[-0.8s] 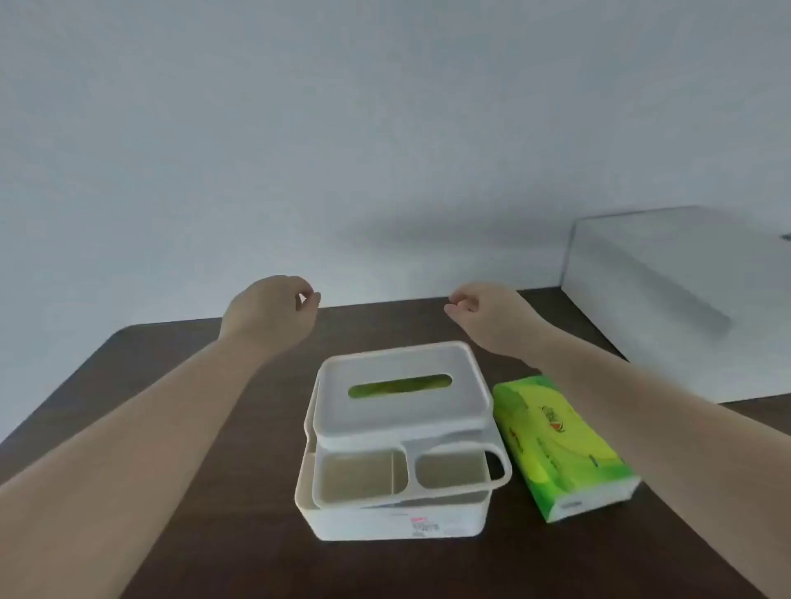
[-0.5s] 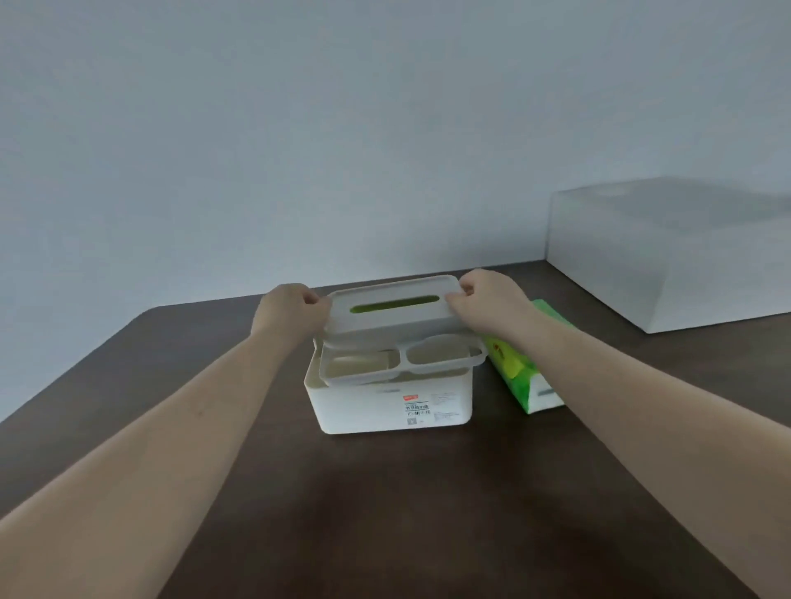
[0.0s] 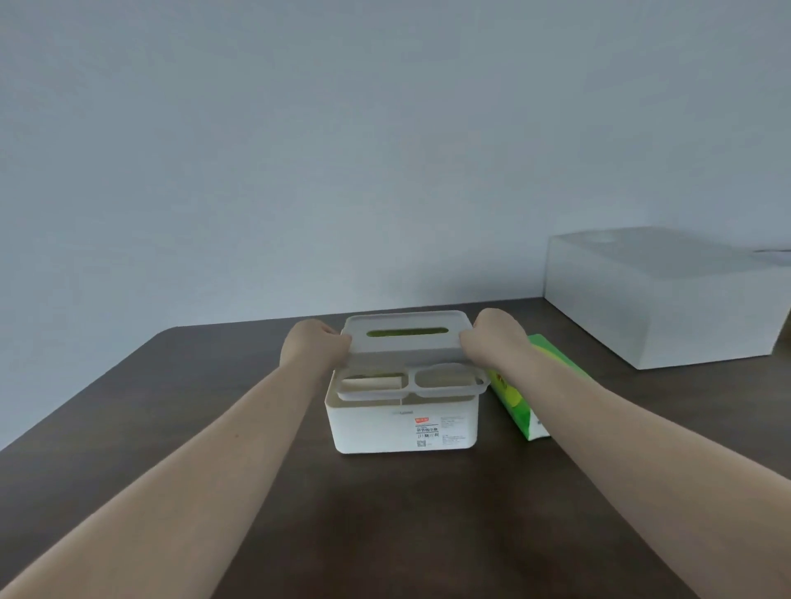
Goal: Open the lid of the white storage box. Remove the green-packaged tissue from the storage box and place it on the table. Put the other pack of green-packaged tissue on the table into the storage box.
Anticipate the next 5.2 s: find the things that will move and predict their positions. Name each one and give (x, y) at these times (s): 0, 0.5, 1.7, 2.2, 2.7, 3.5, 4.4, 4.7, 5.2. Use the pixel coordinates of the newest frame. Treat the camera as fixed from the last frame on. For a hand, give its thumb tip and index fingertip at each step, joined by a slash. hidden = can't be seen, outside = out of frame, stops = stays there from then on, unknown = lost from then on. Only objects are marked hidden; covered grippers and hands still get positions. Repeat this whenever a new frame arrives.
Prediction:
white slotted box lid: (408, 353) (328, 334) (257, 405) (257, 405) (257, 405) (257, 405) (257, 405) (233, 439) (236, 388)
crumpled green tissue pack: (408, 332) (408, 332) (408, 332) (415, 350) (271, 299) (297, 336) (292, 344) stops
full green tissue pack: (531, 389) (531, 389) (531, 389) (527, 391) (515, 361) (378, 319) (392, 354) stops
left hand: (340, 342)/(338, 341) (254, 336)/(252, 340) (369, 330)/(354, 360) (362, 351)/(366, 351) (231, 308)/(239, 310) (270, 339)/(264, 334) (222, 415)/(201, 405) (200, 447)/(165, 421) (171, 428)/(175, 433)
right hand: (478, 339)/(483, 341) (405, 308)/(404, 312) (494, 329)/(483, 338) (476, 381)/(508, 338) (490, 364)/(499, 310) (379, 349)/(347, 290) (431, 323)/(427, 330) (421, 326)/(415, 334) (436, 327)/(429, 339)

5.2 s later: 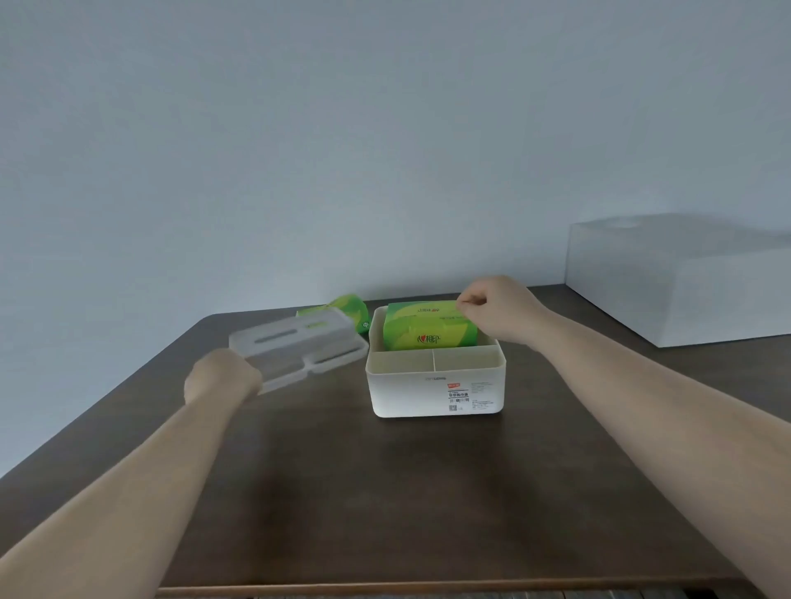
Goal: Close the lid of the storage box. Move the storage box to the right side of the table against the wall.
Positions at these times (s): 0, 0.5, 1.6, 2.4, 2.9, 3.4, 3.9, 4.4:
white slotted box lid: (297, 348) (423, 277) (436, 327) (431, 332) (432, 334) (432, 332) (433, 332) (446, 323)
full green tissue pack: (429, 326) (429, 326) (429, 326) (429, 326) (429, 326) (429, 326) (429, 326) (450, 308)
left hand: (235, 389)/(239, 392) (347, 324)/(352, 327) (378, 320)/(360, 348) (374, 334)/(373, 322) (370, 329)/(388, 336) (377, 316)/(383, 316) (394, 369)/(398, 382) (393, 334)/(393, 369)
right hand: (466, 301)/(460, 313) (491, 284)/(475, 281) (475, 310)/(499, 334) (488, 328)/(475, 331) (491, 319)/(487, 326) (485, 314)/(481, 327) (471, 360)/(482, 370) (519, 349)/(510, 354)

